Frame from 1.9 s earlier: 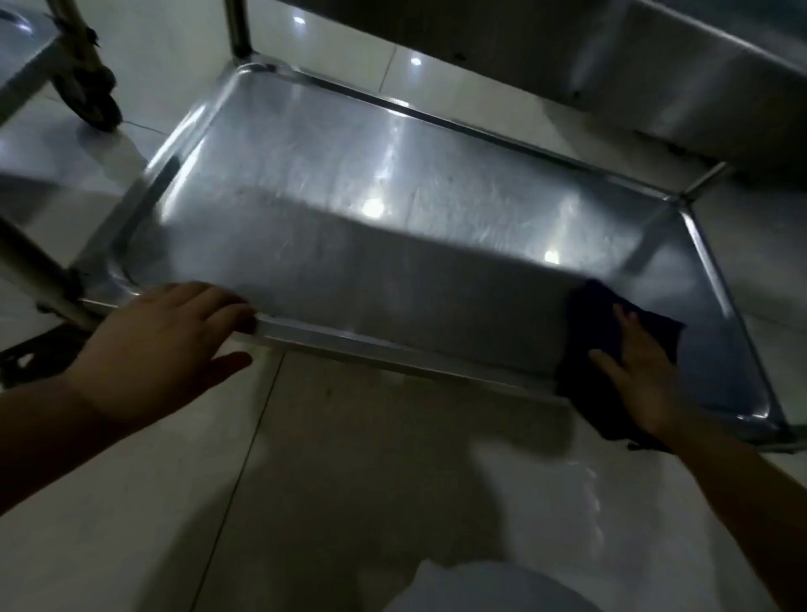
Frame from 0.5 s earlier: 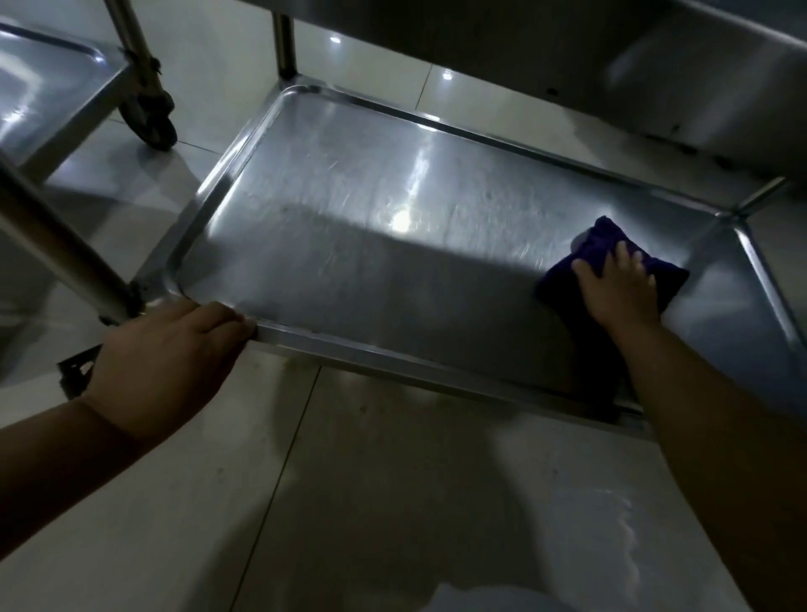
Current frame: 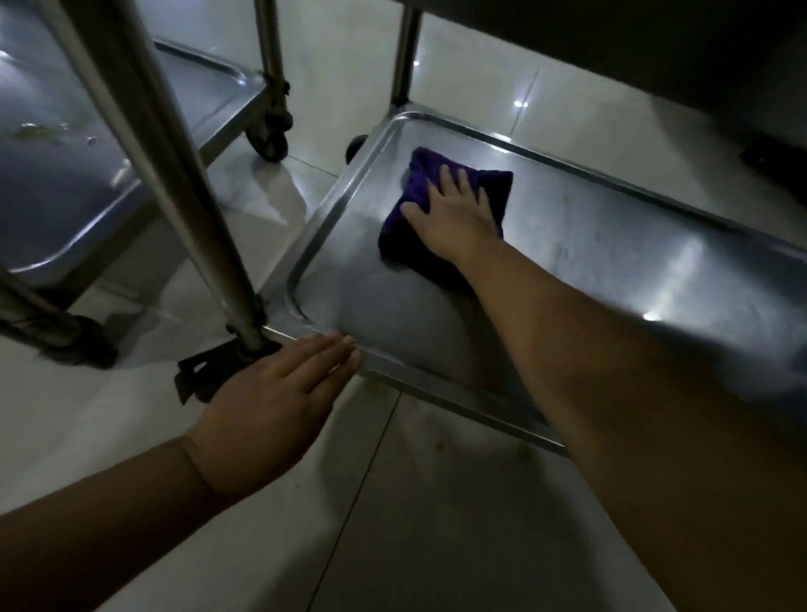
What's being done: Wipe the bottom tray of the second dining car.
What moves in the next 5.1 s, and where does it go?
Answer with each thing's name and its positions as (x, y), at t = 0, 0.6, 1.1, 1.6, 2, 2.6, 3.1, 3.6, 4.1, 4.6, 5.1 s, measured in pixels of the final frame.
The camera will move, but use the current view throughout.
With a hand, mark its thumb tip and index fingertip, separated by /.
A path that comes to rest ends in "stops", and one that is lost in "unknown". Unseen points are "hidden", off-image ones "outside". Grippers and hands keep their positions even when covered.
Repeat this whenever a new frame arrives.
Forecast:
purple cleaning cloth: (444, 215) (382, 233) (422, 219) (538, 223) (521, 308) (666, 262) (626, 412) (797, 341) (717, 422) outside outside
left hand: (325, 397)/(351, 359) (330, 385)/(355, 357) (321, 395)/(356, 355) (319, 399)/(352, 357) (328, 401)/(357, 356) (383, 428)/(412, 374) (478, 452)/(490, 393) (616, 456)/(581, 422) (628, 455)/(581, 420) (626, 461)/(575, 426) (667, 517)/(642, 419)
right hand: (407, 203)/(427, 172) (378, 250)/(345, 197) (393, 232)/(387, 188) (515, 235)/(506, 200) (496, 324)/(481, 275) (637, 250)/(651, 225) (613, 446)/(570, 373) (771, 311)/(794, 303) (691, 426)/(678, 364) outside outside

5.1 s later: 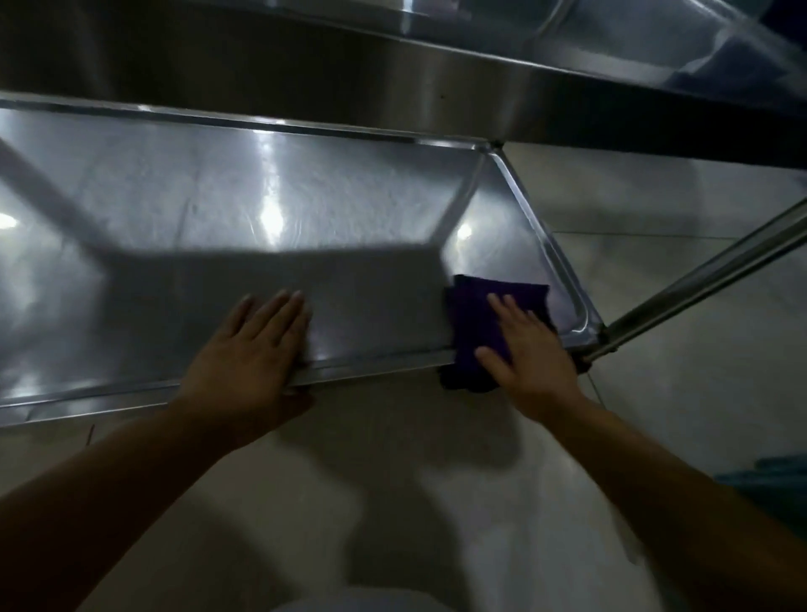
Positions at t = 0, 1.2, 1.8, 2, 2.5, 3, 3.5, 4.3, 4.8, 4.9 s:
purple cleaning cloth: (499, 331) (467, 192) (529, 308) (463, 324) outside outside (346, 345) (509, 340) outside hidden
left hand: (307, 396)/(288, 324) (310, 379)/(289, 314) (299, 378)/(290, 288) (150, 416)/(166, 328) outside outside (19, 458)/(74, 417) outside unknown
right hand: (474, 343)/(486, 308) (439, 181)/(457, 170) (496, 294)/(520, 273) (427, 348)/(445, 310) outside (2, 447)/outside (355, 378)/(309, 338) (523, 364)/(507, 342) outside unknown

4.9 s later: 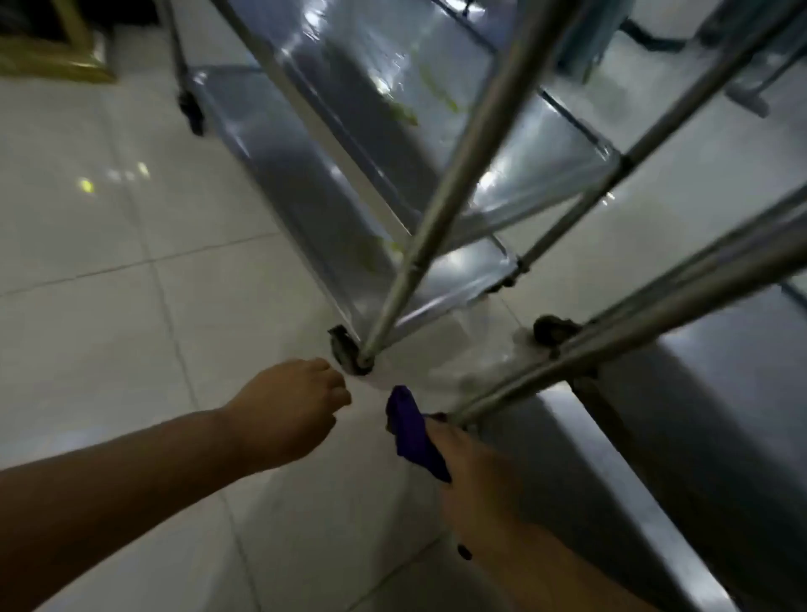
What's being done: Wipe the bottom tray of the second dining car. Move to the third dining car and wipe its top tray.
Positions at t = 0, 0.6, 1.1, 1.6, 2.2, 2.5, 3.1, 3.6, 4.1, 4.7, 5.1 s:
purple cleaning cloth: (414, 432) hidden hidden hidden hidden hidden outside outside outside outside outside

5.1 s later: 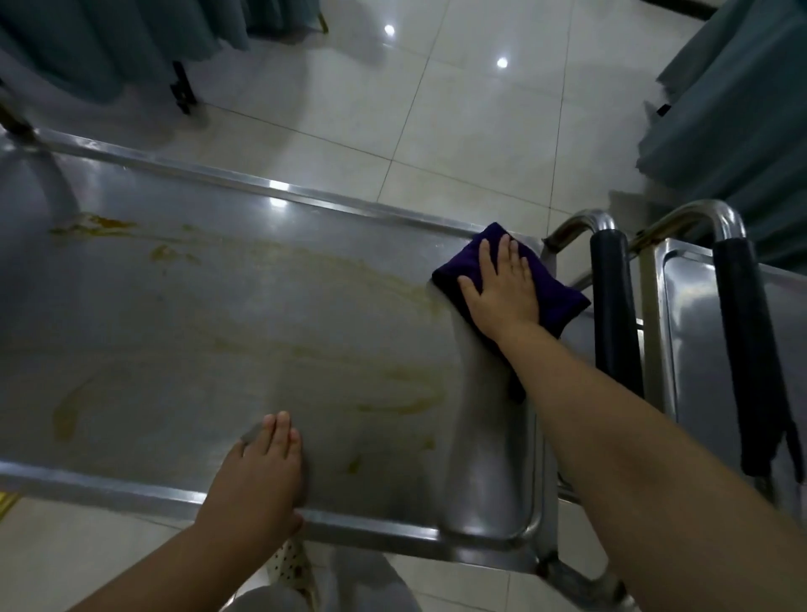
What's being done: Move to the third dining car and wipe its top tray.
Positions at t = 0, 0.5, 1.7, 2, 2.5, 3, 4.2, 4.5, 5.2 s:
purple cleaning cloth: (507, 290) (480, 493) (486, 313) (452, 446) (455, 353) (441, 301) (406, 257) (362, 329) (313, 371)
left hand: (313, 500)/(301, 410) (309, 509)/(299, 414) (315, 491)/(301, 402) (313, 502)/(296, 408) (310, 493)/(292, 404) (311, 495)/(294, 403) (176, 477)/(166, 385) (171, 478)/(165, 379) (167, 479)/(160, 377)
right hand: (463, 277)/(488, 240) (425, 484)/(463, 425) (440, 304)/(460, 261) (398, 448)/(418, 389) (406, 339)/(434, 294) (391, 296)/(411, 251) (356, 243)/(378, 204) (306, 330)/(324, 278) (260, 393)/(269, 332)

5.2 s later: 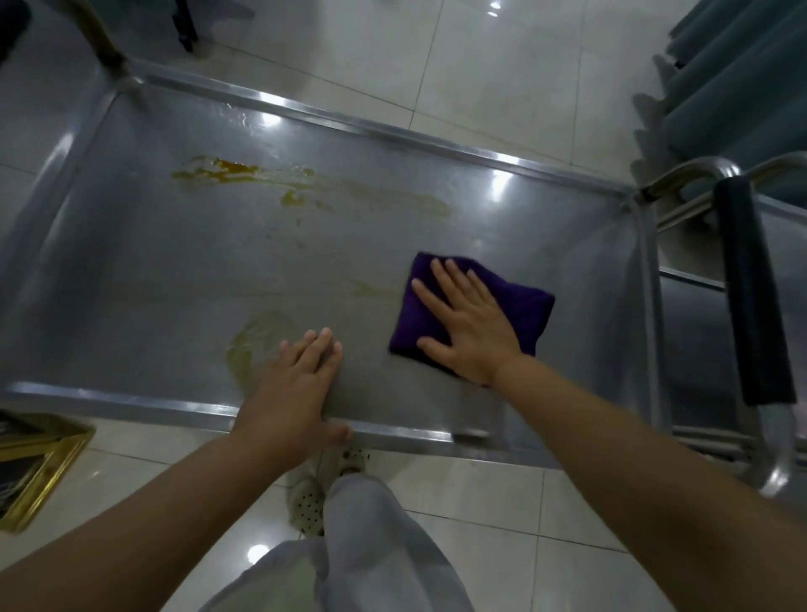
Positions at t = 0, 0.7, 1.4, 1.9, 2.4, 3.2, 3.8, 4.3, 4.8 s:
purple cleaning cloth: (469, 315) (465, 242) (433, 287) (432, 187) (366, 362) (359, 205) (284, 358) (288, 263) (290, 168)
left hand: (363, 413)/(340, 322) (363, 410)/(339, 320) (311, 400)/(288, 303) (246, 400)/(215, 296) (243, 404)/(213, 300) (239, 397)/(207, 293) (271, 370)/(278, 307) (325, 273)/(310, 214) (332, 180)/(317, 127)
right hand: (420, 337)/(418, 280) (408, 256)/(417, 201) (381, 317)/(375, 259) (376, 193)/(386, 145) (313, 404)/(300, 342) (298, 216)/(307, 163) (335, 355)/(358, 312) (381, 257)/(399, 238) (371, 229)/(378, 202)

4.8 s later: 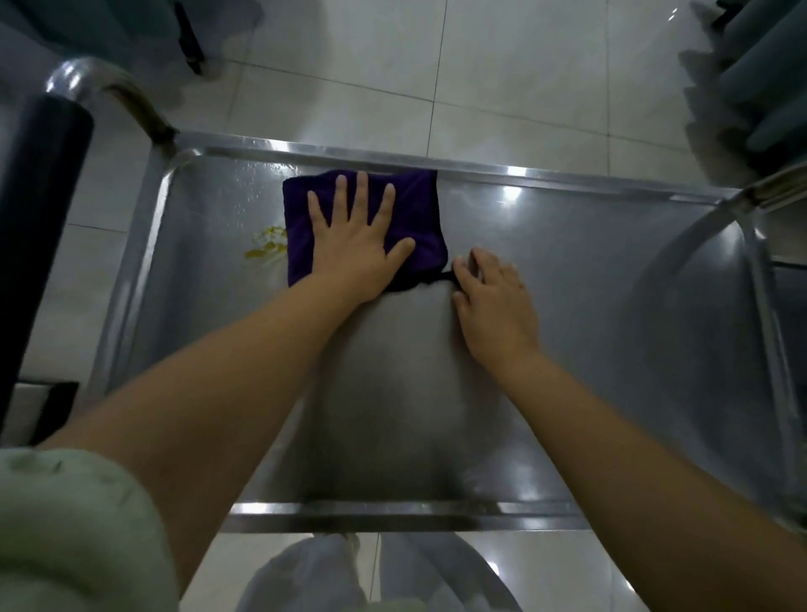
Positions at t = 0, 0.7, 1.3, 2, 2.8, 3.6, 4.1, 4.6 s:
purple cleaning cloth: (364, 231) (319, 428) (320, 255) (304, 432) (264, 221) (247, 326) (249, 192) (243, 389)
left hand: (412, 239)/(388, 182) (373, 445)/(353, 371) (369, 266)/(346, 206) (80, 402)/(56, 337) outside (10, 346)/outside (33, 331)/outside (35, 336)/outside
right hand: (460, 287)/(461, 253) (450, 303)/(452, 264) (449, 298)/(450, 260) (294, 416)/(289, 376) (201, 245)/(212, 182) (187, 359)/(185, 287) (187, 216)/(194, 155) (185, 445)/(175, 374)

